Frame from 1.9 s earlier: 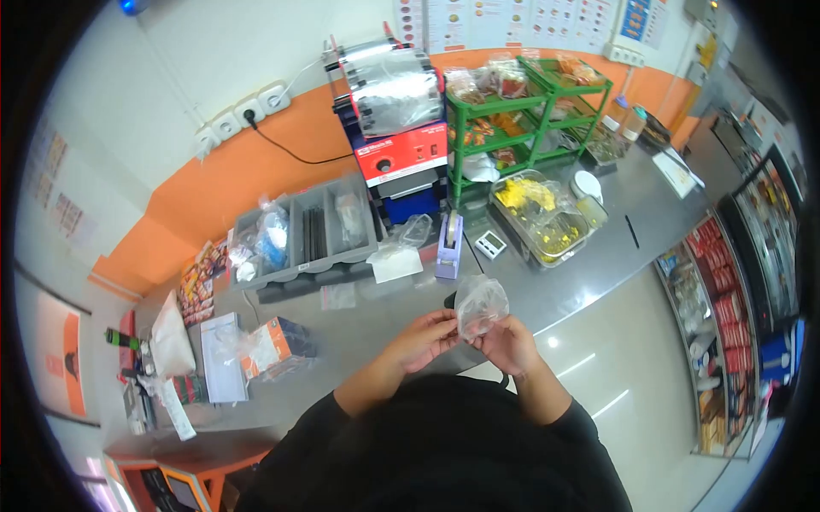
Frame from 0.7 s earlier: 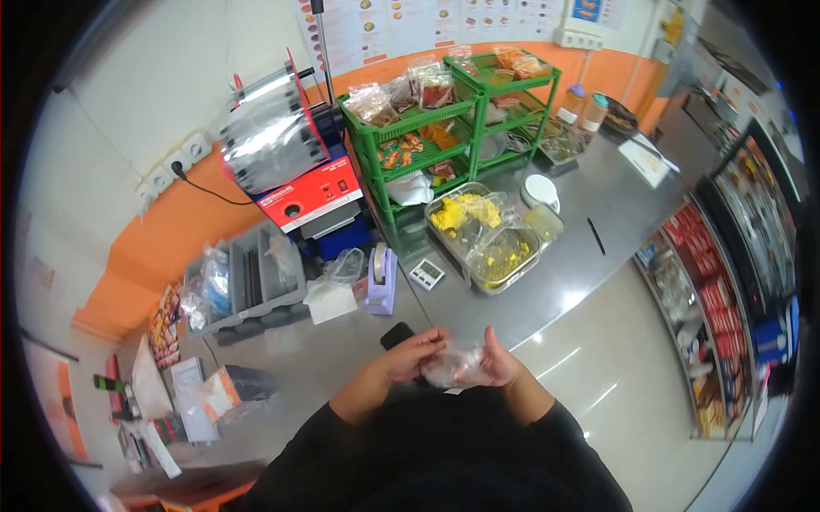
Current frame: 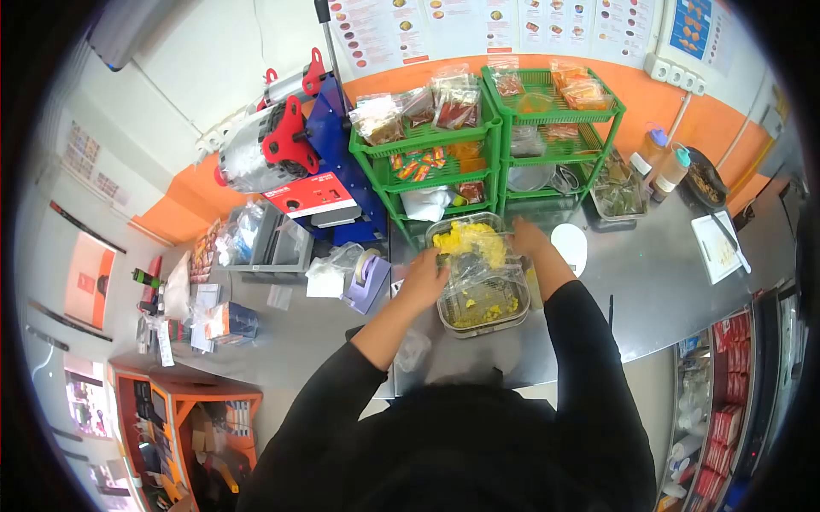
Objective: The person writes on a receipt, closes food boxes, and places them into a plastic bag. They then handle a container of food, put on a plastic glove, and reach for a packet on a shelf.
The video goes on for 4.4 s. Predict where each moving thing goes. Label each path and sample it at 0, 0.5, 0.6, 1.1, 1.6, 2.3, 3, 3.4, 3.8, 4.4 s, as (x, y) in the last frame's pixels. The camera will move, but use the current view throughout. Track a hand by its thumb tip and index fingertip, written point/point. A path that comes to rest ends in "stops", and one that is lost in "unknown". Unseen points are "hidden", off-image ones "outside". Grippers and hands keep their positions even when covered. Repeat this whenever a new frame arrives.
clear plastic wrap sheet: (480, 262) (492, 280) (493, 309) (498, 334) (494, 348) (477, 361) stops
left hand: (446, 264)/(437, 245) (470, 275)/(472, 262) (464, 315)/(465, 308) (482, 339)/(478, 310) (465, 375)/(465, 370) (451, 360)/(454, 348) (449, 361)/(451, 336) (447, 355)/(452, 336) (433, 333)/(442, 329) (427, 278)/(428, 281)
right hand: (508, 228)/(511, 221) (521, 285)/(519, 282) (527, 314)/(525, 307) (522, 349)/(523, 341) (526, 358)/(531, 353) (507, 356)/(503, 347) (507, 331)/(507, 328) (499, 327)/(497, 328) (512, 326)/(508, 326) (519, 286)/(515, 293)

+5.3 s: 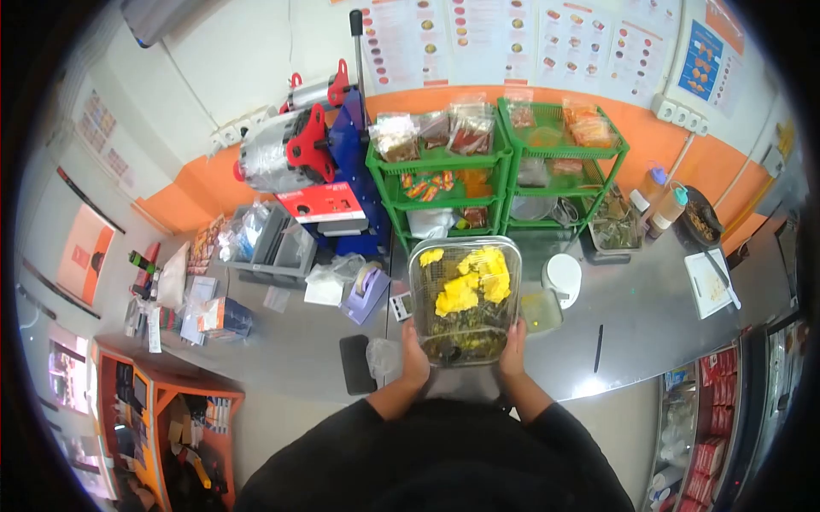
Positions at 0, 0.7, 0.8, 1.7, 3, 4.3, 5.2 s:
metal tray of yellow food: (464, 301) (463, 301) (463, 305) (463, 318) stops
left hand: (409, 324)/(420, 311) (411, 323)/(423, 314) (411, 330)/(422, 322) (413, 331)/(423, 333) (403, 301)/(412, 291) (362, 354)/(351, 337) (371, 358)/(372, 349)
right hand: (512, 321)/(507, 313) (512, 320)/(506, 311) (510, 325)/(505, 318) (501, 321)/(511, 325) (504, 276)/(505, 275) (508, 378)/(512, 380) (393, 362)/(398, 350)

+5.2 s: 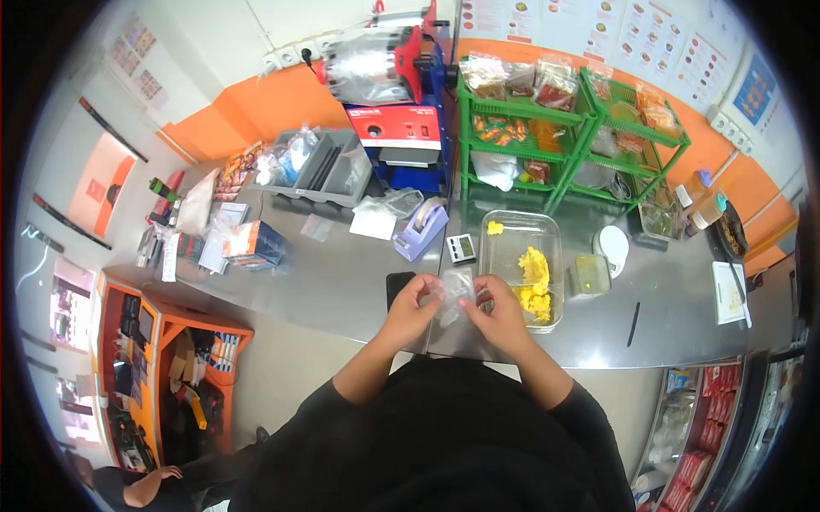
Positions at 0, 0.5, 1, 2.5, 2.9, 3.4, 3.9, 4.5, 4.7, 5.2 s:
clear plastic glove: (452, 294) (428, 310) (461, 311) (486, 285) (487, 281) (489, 278) (490, 264) (481, 255) (494, 248) (501, 252)
left hand: (439, 292)/(440, 283) (406, 289)/(421, 290) (457, 297)/(468, 303) (465, 324)/(469, 316) (471, 328)/(476, 321) (473, 331)/(478, 326) (473, 315)/(480, 312) (476, 317)/(482, 314) (473, 315)/(478, 312) (465, 308)/(471, 305)
right hand: (467, 298)/(472, 286) (451, 306)/(438, 300) (480, 302)/(451, 282) (514, 269)/(472, 249) (521, 259)/(480, 241) (518, 256)/(488, 236) (520, 232)/(500, 214) (512, 212)/(469, 194) (522, 211)/(501, 189) (545, 209)/(494, 174)

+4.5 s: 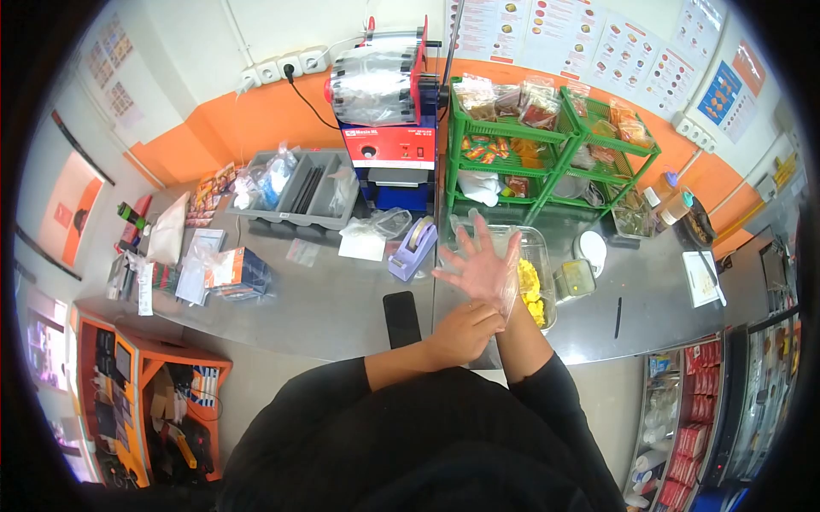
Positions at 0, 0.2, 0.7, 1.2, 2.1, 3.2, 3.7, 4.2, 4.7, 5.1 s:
clear plastic glove: (484, 270) (496, 263) (509, 265) (529, 293) (533, 279) hidden hidden hidden hidden hidden
left hand: (494, 328)/(500, 324) (491, 326)/(496, 323) (487, 321)/(492, 317) (458, 285)/(456, 281) (537, 353)/(534, 342) (516, 384)/(513, 378) (445, 275)/(472, 289) (418, 292)/(449, 298) (423, 331)/(432, 332) (324, 370)/(322, 367)
right hand: (519, 229)/(474, 213) (527, 227)/(500, 206) (556, 225)/(506, 195) (577, 248)/(512, 222) (582, 248)/(548, 210) (551, 244)/(520, 222) (512, 258)/(446, 235) (452, 280)/(401, 262) (474, 329)/(466, 307) (591, 342)/(613, 320)

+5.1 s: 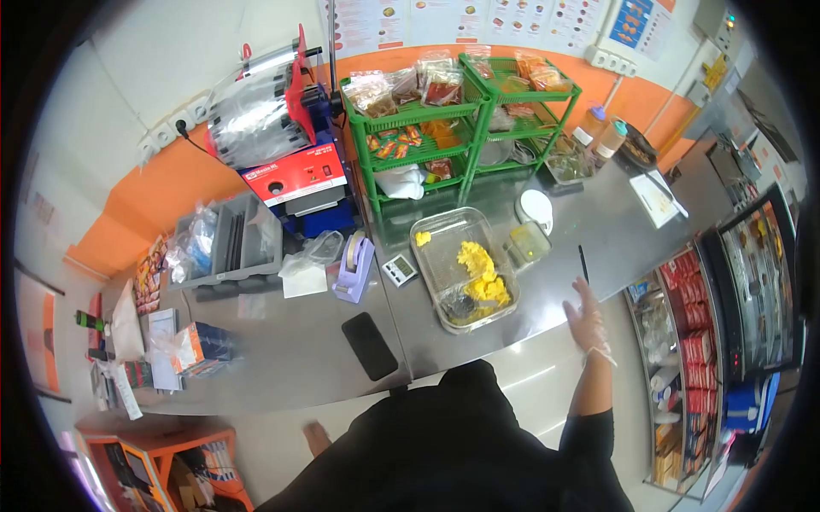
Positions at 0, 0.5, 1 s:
orange sauce packet: (520, 111) (520, 111) (550, 126)
left hand: (314, 415)/(311, 412) (440, 411)/(435, 411) (501, 428)/(495, 428)
right hand: (564, 304)/(580, 275) (562, 130)/(556, 116) (581, 121)/(582, 129)

